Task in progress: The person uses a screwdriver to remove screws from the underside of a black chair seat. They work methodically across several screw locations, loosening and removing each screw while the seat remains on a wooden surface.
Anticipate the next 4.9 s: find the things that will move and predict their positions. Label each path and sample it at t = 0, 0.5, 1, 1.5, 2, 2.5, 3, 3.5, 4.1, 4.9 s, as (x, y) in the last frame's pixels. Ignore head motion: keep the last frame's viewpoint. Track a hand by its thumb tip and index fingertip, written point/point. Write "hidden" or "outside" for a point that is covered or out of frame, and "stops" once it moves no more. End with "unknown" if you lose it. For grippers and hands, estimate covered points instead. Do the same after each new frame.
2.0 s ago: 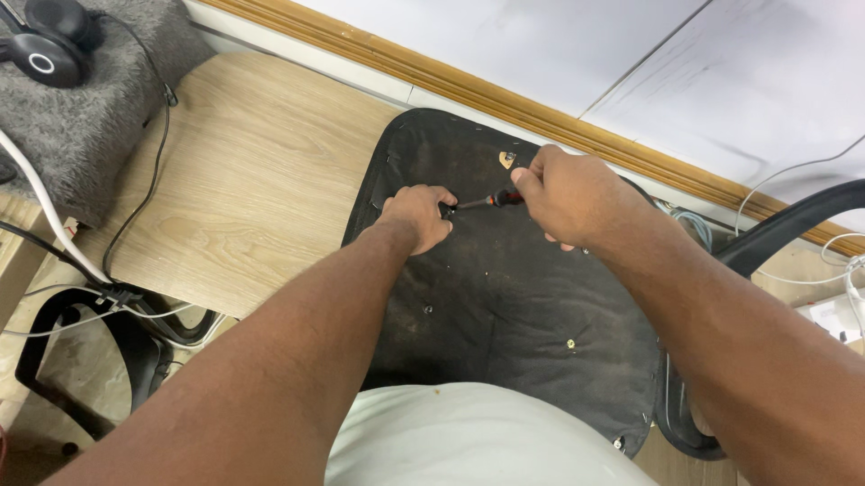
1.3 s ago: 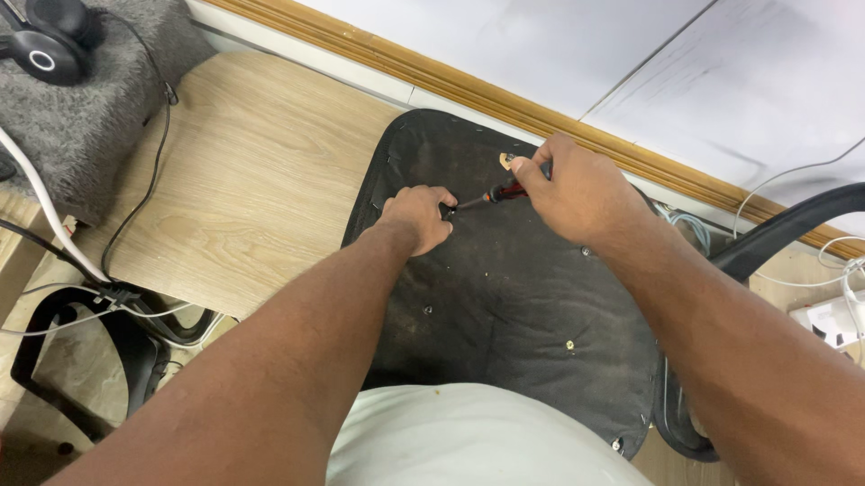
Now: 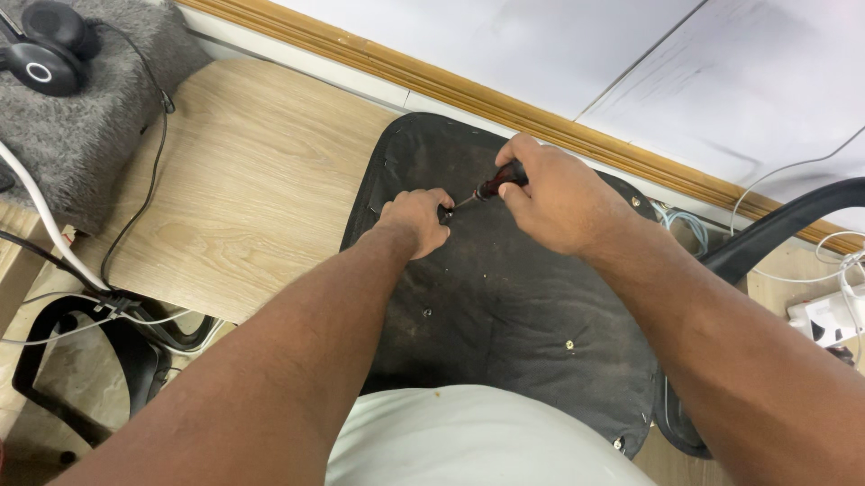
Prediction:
red and black screwdriver: (493, 185) (491, 183) (503, 193) (497, 193) (554, 197) (542, 208) stops
left hand: (443, 233)/(449, 205) (444, 231)/(449, 204) (443, 229)/(447, 203) (442, 229)/(446, 204) (435, 218)/(438, 206) (439, 217)/(434, 207) (435, 215)/(431, 215) (435, 214)/(433, 222) (433, 210)/(435, 203) (442, 213)/(442, 218)
right hand: (498, 183)/(504, 163) (500, 181)/(493, 162) (537, 196)/(507, 171) (516, 195)/(490, 156) (563, 189)/(570, 162) (545, 192)/(571, 189) stops

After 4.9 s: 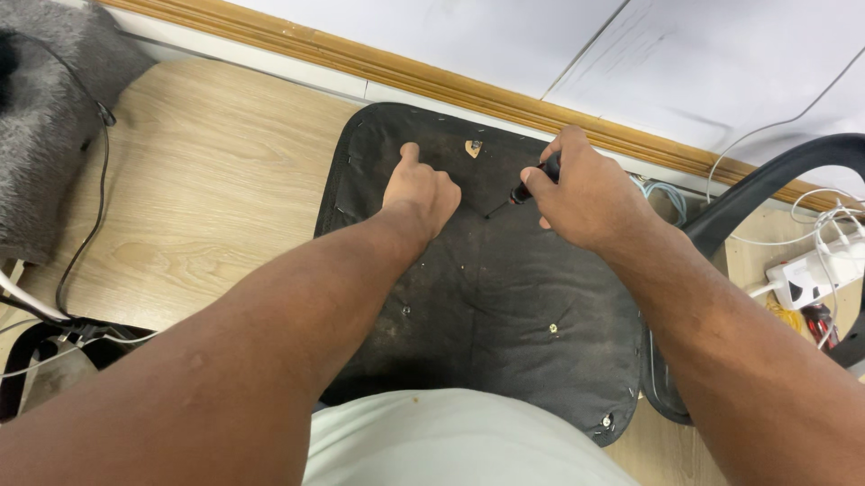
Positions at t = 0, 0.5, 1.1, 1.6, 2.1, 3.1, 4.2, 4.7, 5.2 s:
red and black screwdriver: (524, 190) (525, 191) (523, 193) (524, 194) (467, 195) (462, 183) (458, 184) (455, 187) (449, 179)
right hand: (529, 172)/(555, 169) (530, 175)/(553, 173) (528, 177)/(555, 172) (531, 176)/(555, 174) (471, 187)/(492, 171) (463, 172)/(492, 161) (468, 174)/(489, 156) (465, 157)/(497, 162) (445, 159)/(478, 134)

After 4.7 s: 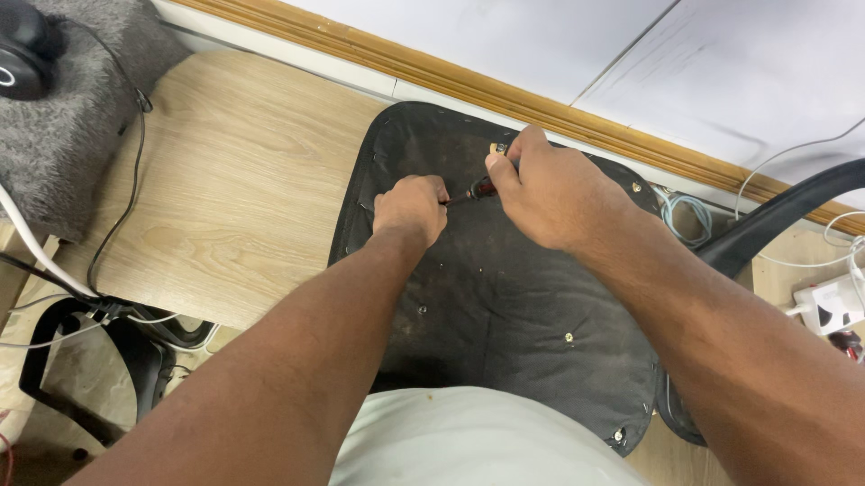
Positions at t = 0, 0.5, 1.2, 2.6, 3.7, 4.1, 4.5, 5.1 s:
right hand: (495, 159)/(527, 164) (475, 160)/(509, 135) (492, 153)/(524, 157) (505, 162)/(533, 162) (508, 178)/(523, 175) (503, 179)/(523, 184) (507, 166)/(530, 160) (514, 166)/(537, 185)

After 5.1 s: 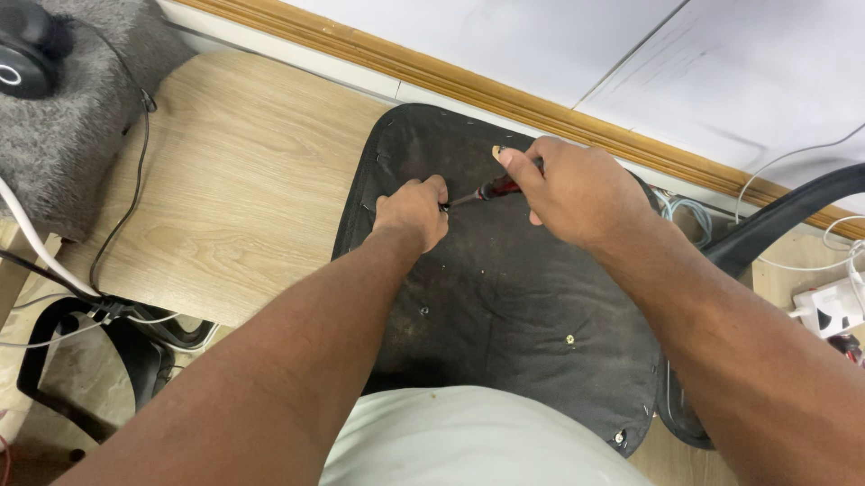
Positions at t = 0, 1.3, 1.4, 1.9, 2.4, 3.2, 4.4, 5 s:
red and black screwdriver: (496, 189) (461, 228) (479, 247) (544, 197) (551, 207) (551, 211) (548, 213) (519, 171)
left hand: (442, 216)/(440, 199) (454, 230)/(455, 205) (471, 218)/(461, 210) (444, 221)/(441, 193) (446, 212)/(443, 206) (441, 207)/(433, 209) (442, 209)/(438, 214) (458, 227)/(448, 181)
right hand: (516, 166)/(539, 184) (495, 233)/(507, 200) (476, 261)/(485, 195) (556, 175)/(561, 171) (552, 190)/(558, 187) (554, 192)/(559, 189) (550, 193)/(553, 197) (531, 170)/(539, 159)

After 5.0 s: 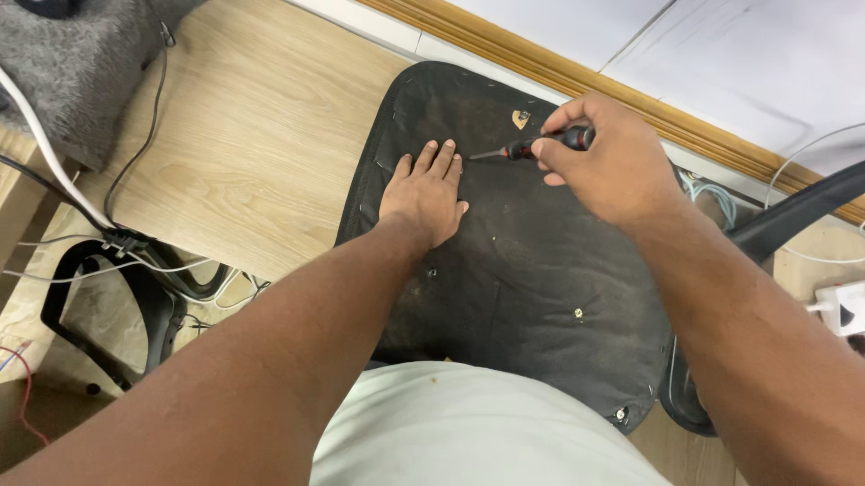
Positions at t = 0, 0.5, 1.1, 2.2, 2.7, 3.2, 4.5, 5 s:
red and black screwdriver: (528, 147) (517, 150) (514, 151) (510, 173) (510, 174) (512, 165) (496, 146) (506, 148)
left hand: (462, 205)/(454, 156) (459, 206)/(461, 162) (448, 217)/(460, 165) (435, 207)/(460, 164) (447, 198)/(458, 173) (448, 193)/(446, 183) (450, 197)/(446, 195) (450, 196)/(446, 194)
right hand: (541, 146)/(551, 135) (524, 147)/(528, 130) (526, 149)/(530, 139) (516, 185)/(515, 169) (518, 174)/(522, 165) (527, 151)/(531, 155) (498, 123)/(523, 125) (514, 117)/(541, 126)

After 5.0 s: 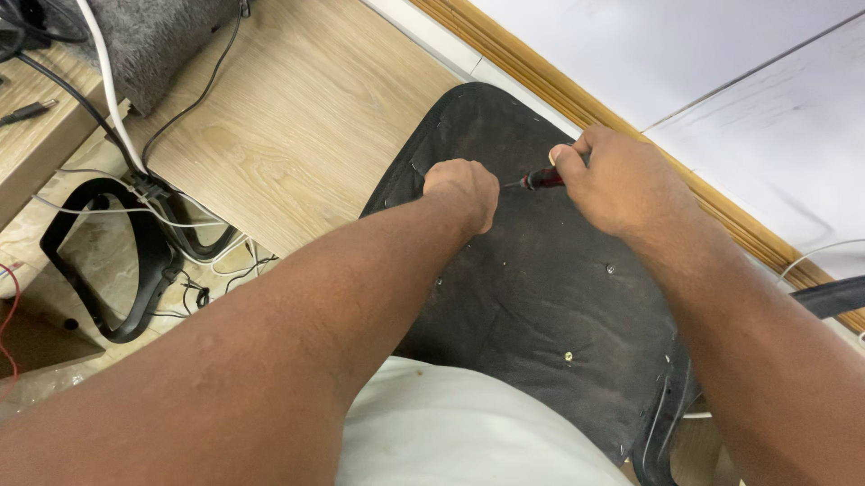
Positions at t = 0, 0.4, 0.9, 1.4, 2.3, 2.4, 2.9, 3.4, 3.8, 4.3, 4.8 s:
red and black screwdriver: (542, 178) (540, 175) (539, 175) (547, 172) (538, 175) (533, 176) (531, 177) (580, 197) (601, 222) (603, 235) (610, 234)
left hand: (472, 212)/(467, 208) (473, 212)/(471, 206) (472, 212)/(467, 210) (471, 214)/(469, 209) (474, 215)/(472, 208) (476, 214)/(471, 208) (477, 212)/(474, 205) (477, 201)/(480, 200) (478, 203)/(484, 200) (473, 212)/(481, 210) (462, 200)/(468, 193)
right hand: (559, 150)/(581, 165) (563, 141)/(583, 160) (556, 152)/(568, 159) (568, 175)/(555, 151) (552, 132)/(577, 142) (545, 140)/(567, 165) (541, 155)/(567, 157) (586, 205)/(605, 187) (603, 214)/(628, 211) (610, 219)/(640, 226) (617, 220)/(645, 225)

